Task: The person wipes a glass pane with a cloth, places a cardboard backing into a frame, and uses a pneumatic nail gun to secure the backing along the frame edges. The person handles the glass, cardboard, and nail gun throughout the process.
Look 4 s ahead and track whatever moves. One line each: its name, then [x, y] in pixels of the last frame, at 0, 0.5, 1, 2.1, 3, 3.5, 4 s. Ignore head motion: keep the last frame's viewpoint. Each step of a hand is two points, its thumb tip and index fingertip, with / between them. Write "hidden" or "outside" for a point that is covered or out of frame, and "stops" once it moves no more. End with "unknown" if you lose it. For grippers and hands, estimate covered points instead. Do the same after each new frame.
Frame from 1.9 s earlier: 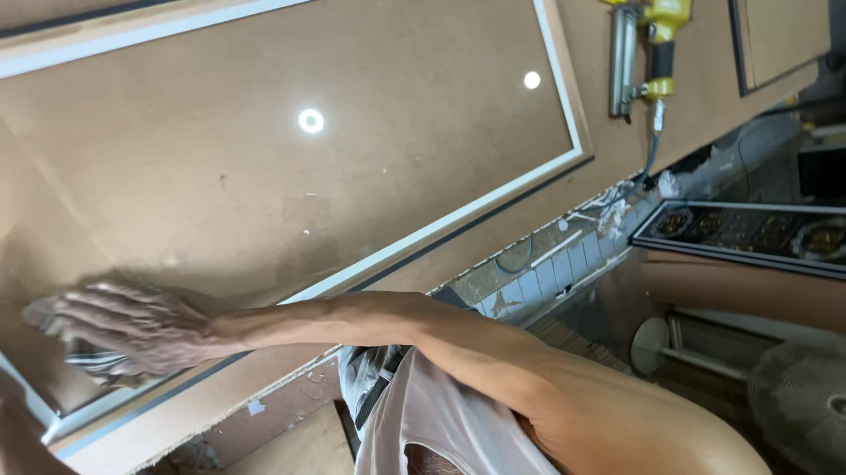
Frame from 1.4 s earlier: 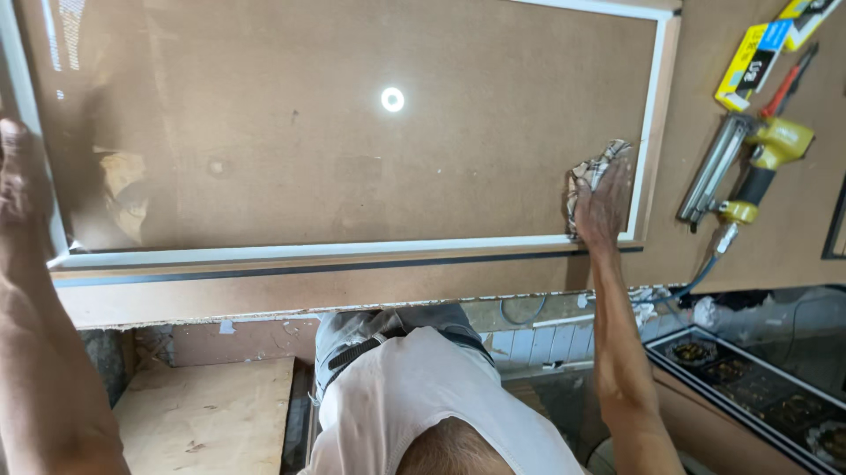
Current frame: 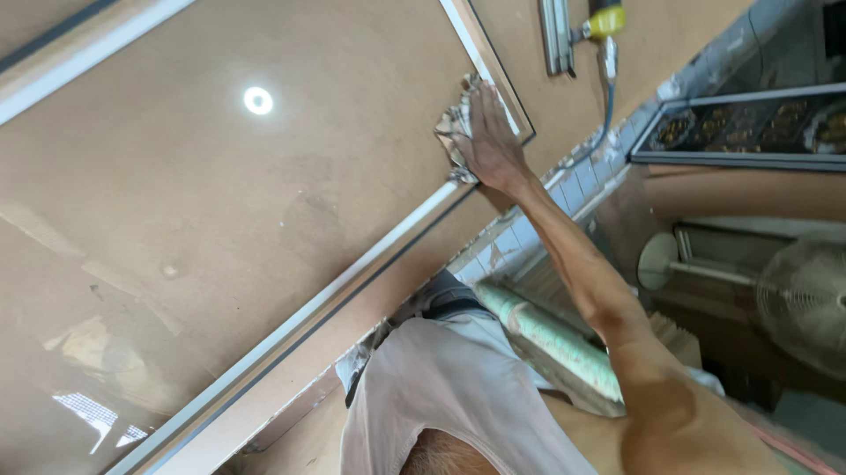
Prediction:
plaid cloth rag: [463, 129] [230, 76] hidden outside stops
black picture frame with glass pane: hidden [167, 224] [104, 226] [141, 209] [212, 248] [222, 247] [227, 254]
right hand: [457, 141]/[477, 95] [269, 81]/[205, 9] unknown

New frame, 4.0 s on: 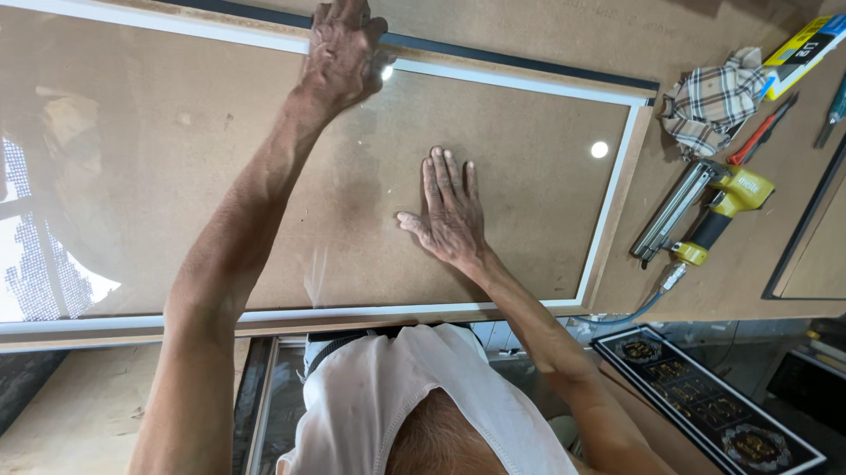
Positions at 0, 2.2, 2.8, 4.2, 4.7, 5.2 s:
black picture frame with glass pane: [324, 185] [343, 185] [338, 185] [334, 188] [334, 199] [332, 182]
left hand: [389, 60]/[379, 32] [400, 62]/[385, 45] [398, 59]/[386, 37] [404, 59]/[399, 34] unknown
right hand: [401, 215]/[429, 156] [378, 178]/[388, 101] [408, 176]/[437, 112] [398, 167]/[411, 88] [397, 192]/[417, 133] [422, 166]/[443, 114]

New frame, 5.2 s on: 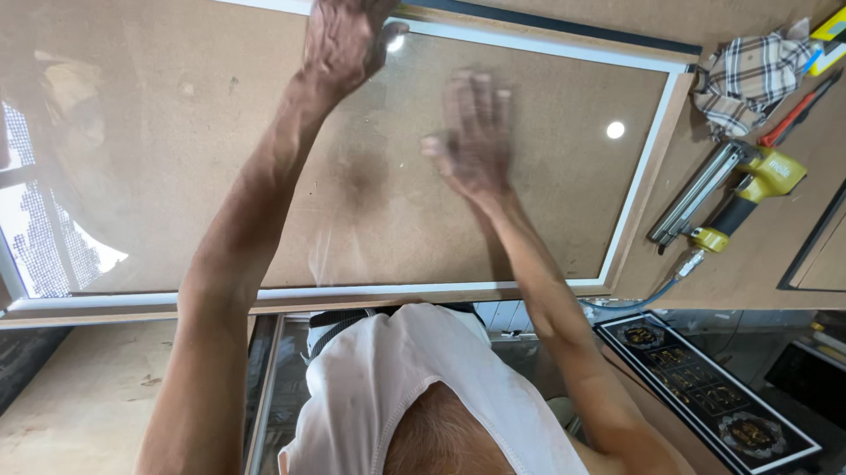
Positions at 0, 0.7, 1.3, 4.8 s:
black picture frame with glass pane: [337, 158] [304, 157] [310, 174] [341, 157]
left hand: [401, 44]/outside [518, 172]/[512, 100] [132, 76]/[20, 42] unknown
right hand: [432, 142]/[455, 86] [514, 42]/outside [512, 19]/outside [550, 116]/[598, 79]

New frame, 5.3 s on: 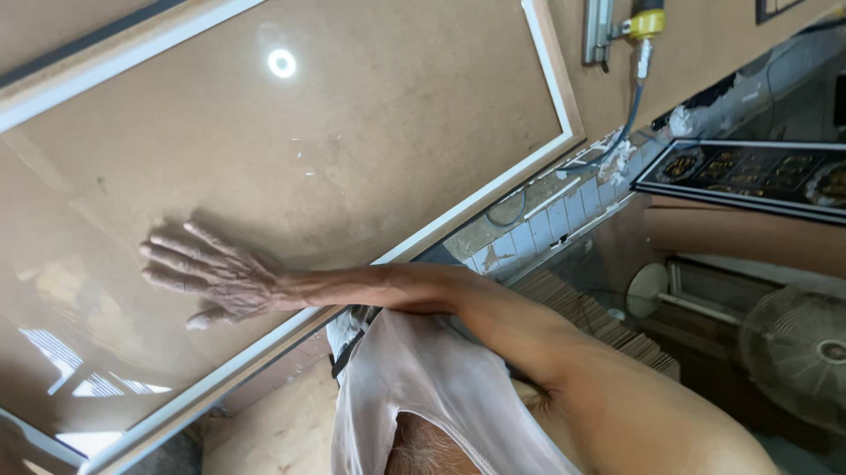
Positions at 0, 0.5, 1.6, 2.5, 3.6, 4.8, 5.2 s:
black picture frame with glass pane: [251, 198] [265, 171] [306, 328] stops
black calligraphy panel with tan cardboard back: hidden hidden outside outside outside [198, 112] [243, 134]
right hand: [192, 328]/[153, 267] [502, 71]/[535, 36] outside outside outside outside [524, 1]/outside

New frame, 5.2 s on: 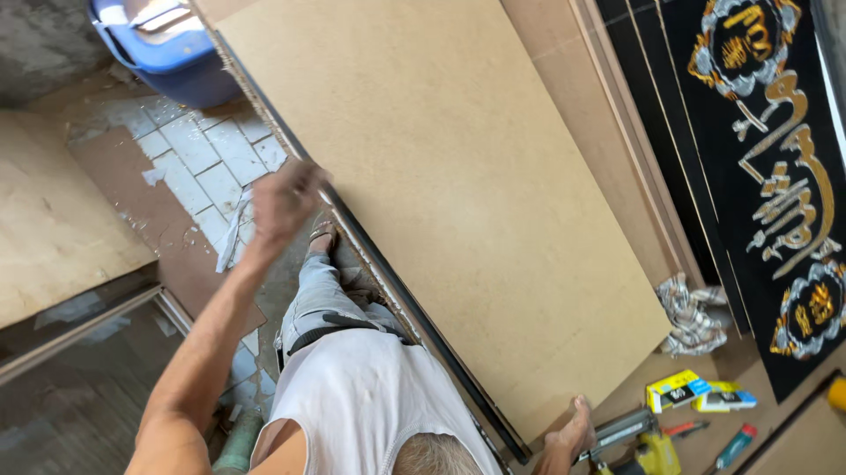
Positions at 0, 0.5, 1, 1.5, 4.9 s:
black picture frame with glass pane: [383, 270] [383, 270] [383, 270] [383, 270] [394, 347]
black calligraphy panel with tan cardboard back: [443, 198] [445, 188] [444, 192] [454, 194] [447, 224]
left hand: [323, 174]/[320, 170] outside outside [270, 4]/outside unknown
right hand: [582, 395]/[581, 394] [575, 407]/[577, 406] [568, 418]/[572, 414] [578, 410]/[583, 407] [483, 471]/[506, 460]

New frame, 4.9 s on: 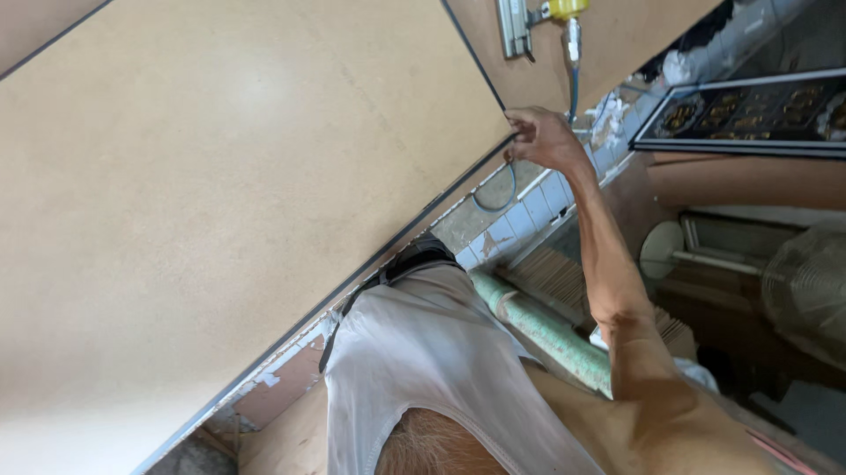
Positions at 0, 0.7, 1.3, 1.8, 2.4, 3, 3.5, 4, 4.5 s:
black picture frame with glass pane: [364, 270] [373, 276] [361, 281] [182, 215] [155, 229] [152, 251] [156, 264] [118, 251] [181, 209]
black calligraphy panel with tan cardboard back: [211, 198] [226, 176] [199, 190] [176, 218] [150, 224] [146, 245] [149, 260] [112, 244] [178, 202]
right hand: [509, 146]/[504, 112] [498, 157]/[508, 130] [506, 140]/[508, 106] outside outside outside [47, 110]/outside [106, 119]/[52, 17] [519, 88]/[539, 53]

